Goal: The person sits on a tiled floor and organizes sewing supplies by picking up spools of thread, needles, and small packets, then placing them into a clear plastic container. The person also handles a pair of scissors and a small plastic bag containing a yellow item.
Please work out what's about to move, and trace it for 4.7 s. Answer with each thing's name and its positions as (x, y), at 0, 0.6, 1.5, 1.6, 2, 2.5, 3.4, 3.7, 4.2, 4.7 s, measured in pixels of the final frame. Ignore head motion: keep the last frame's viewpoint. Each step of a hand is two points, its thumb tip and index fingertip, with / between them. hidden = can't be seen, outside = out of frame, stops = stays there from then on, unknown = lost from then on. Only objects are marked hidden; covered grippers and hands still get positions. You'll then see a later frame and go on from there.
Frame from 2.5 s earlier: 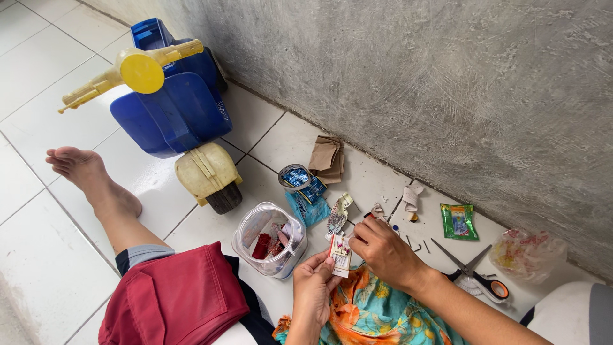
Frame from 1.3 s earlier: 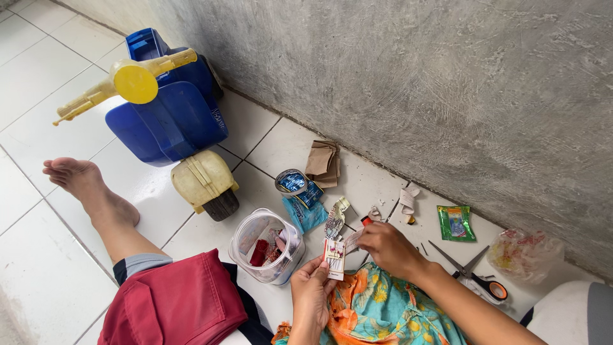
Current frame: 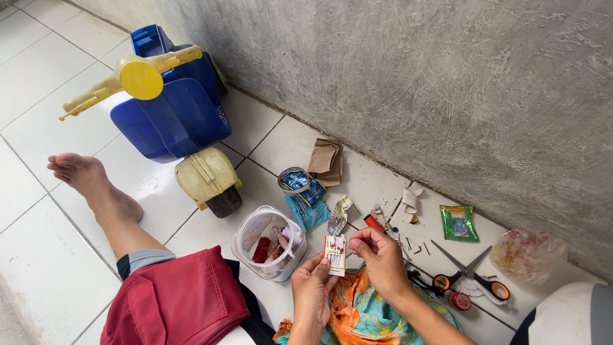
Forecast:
orange-red thread spool: (374, 224) (374, 224) (373, 225) (372, 227) (359, 225) stops
right hand: (352, 242)/(351, 243) (350, 242)/(350, 243) (384, 234)/(384, 233) (379, 241)/(380, 240) (369, 242)/(367, 239) (368, 236)/(363, 231) (351, 240)/(350, 239) (349, 242)/(348, 241) (347, 245)/(345, 243) (398, 321)/(392, 315)

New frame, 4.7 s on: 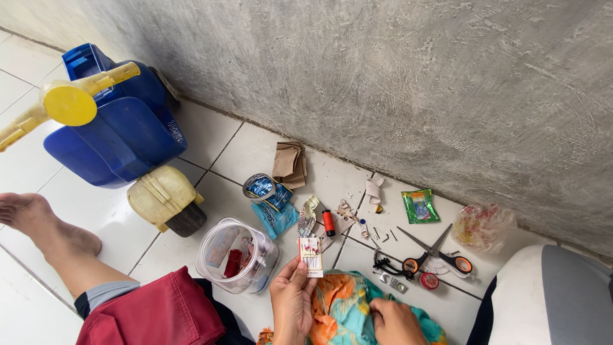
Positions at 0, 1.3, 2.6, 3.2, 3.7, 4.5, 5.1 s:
white and red needle card: (310, 257) (316, 257) (307, 256) (309, 257) (317, 256) (324, 257) (322, 259)
right hand: (376, 310)/(370, 305) (329, 249)/(328, 247) (369, 243)/(368, 239) (385, 255)/(387, 255) (353, 257)/(348, 251) (334, 261)/(328, 252) (335, 260)/(330, 252)

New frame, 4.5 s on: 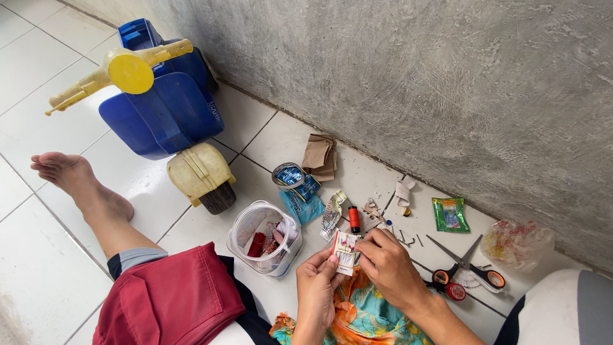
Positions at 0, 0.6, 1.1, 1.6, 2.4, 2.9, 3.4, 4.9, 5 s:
white and red needle card: (345, 252) (342, 254) (344, 251) (248, 241) (265, 226) stops
turquoise and orange floral cloth: (370, 311) (370, 311) (370, 311) (370, 311) (388, 324) (393, 325) (377, 303) stops
small flat silver metal piece: (423, 288) (423, 288) (423, 288) (423, 288) (417, 284) (427, 226) (420, 205) stops
left hand: (333, 254)/(339, 247) (332, 256)/(337, 249) (332, 254)/(337, 247) (240, 237)/(234, 225) (394, 314)/(383, 306) (390, 304)/(379, 293) (373, 273)/(367, 271) (334, 236)/(367, 240) (329, 234)/(367, 238)
right hand: (363, 255)/(358, 246) (364, 254)/(359, 246) (364, 253)/(362, 240) (422, 255)/(423, 249) (415, 290)/(417, 279) (428, 230)/(429, 228) (410, 229)/(409, 224) (383, 243)/(379, 239) (384, 240)/(380, 238)

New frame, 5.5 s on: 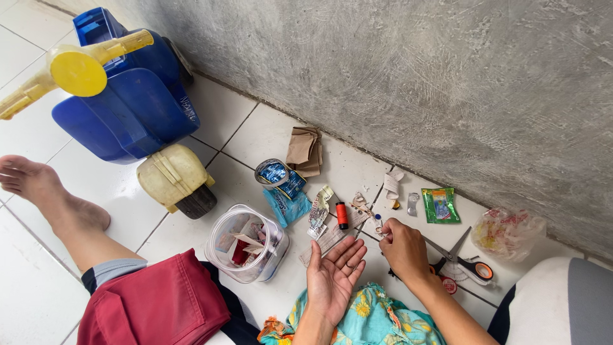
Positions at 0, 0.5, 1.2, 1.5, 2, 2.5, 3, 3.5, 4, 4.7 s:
orange-red thread spool: (342, 215) (342, 215) (342, 215) (342, 215) (342, 215) (342, 215) (342, 215) (342, 215) (342, 215) (351, 226)
pale pink fabric strip: (326, 241) (326, 241) (326, 241) (326, 241) (326, 241) (326, 241) (326, 241) (326, 241) (336, 242) (341, 251)
bunch of small screws and nails: (386, 236) (341, 267) (341, 266) (340, 266) (338, 267) (301, 268) hidden hidden hidden hidden
left hand: (312, 241)/(354, 239) (310, 243)/(352, 241) (308, 242)/(351, 239) (307, 242)/(349, 239) (307, 243)/(349, 239) (268, 247)/(305, 235) (181, 241)/(226, 214) (292, 243)/(306, 234) (326, 265)/(319, 245) (332, 262)/(331, 248)
right hand: (384, 238)/(385, 232) (391, 232)/(394, 226) (376, 237)/(379, 229) (381, 224)/(383, 221) (384, 221)/(388, 213) (349, 198)/(351, 192) (344, 193)/(338, 184) (373, 179)/(379, 169) (360, 201)/(361, 197) (366, 215)/(368, 211)

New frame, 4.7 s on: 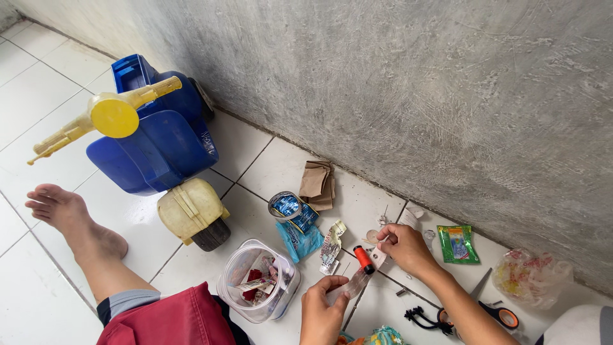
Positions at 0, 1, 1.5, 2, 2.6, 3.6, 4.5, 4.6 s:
pale pink fabric strip: (353, 285) (332, 322) (337, 319) (338, 317) (337, 317) (342, 311) stops
thin sewing needle: hidden (346, 269) (338, 268) (342, 264) (318, 280) (387, 187) (376, 181) (380, 184)
left hand: (345, 296)/(344, 281) (318, 323)/(325, 311) (324, 322)/(330, 308) (324, 319)/(331, 306) (323, 316)/(330, 304) (327, 315)/(334, 301) stops
right hand: (379, 248)/(381, 243) (353, 263)/(352, 257) (349, 270)/(346, 270) (345, 266)/(351, 270) (325, 284)/(331, 277) (391, 203)/(391, 194) (376, 204)/(381, 188) (379, 201)/(385, 187)

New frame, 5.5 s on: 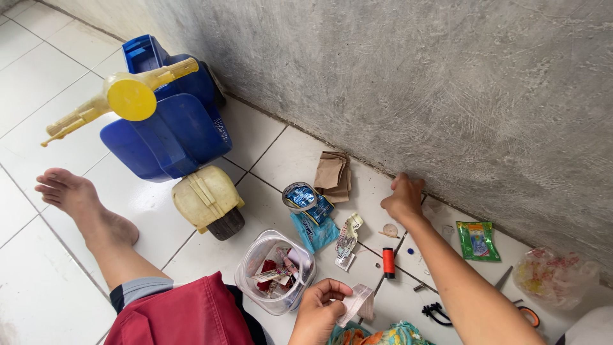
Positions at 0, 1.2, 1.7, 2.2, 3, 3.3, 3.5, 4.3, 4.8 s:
pale pink fabric strip: (357, 304) (352, 302) (354, 302) (355, 303) (351, 293) (354, 296) (344, 298) (252, 277) (273, 275)
left hand: (342, 309)/(348, 294) (337, 309)/(345, 295) (338, 312)/(345, 298) (339, 312)/(345, 298) (351, 305)/(347, 283) (362, 309)/(359, 295) (341, 286)/(339, 287) (263, 273)/(259, 260) (253, 270)/(252, 253)
right hand: (392, 203)/(396, 188) (421, 267)/(423, 263) (429, 260)/(431, 260) (434, 215)/(433, 216) (446, 227)/(448, 226) (420, 220)/(431, 208) (414, 218)/(414, 217) (382, 269)/(371, 266) (305, 268)/(305, 260)

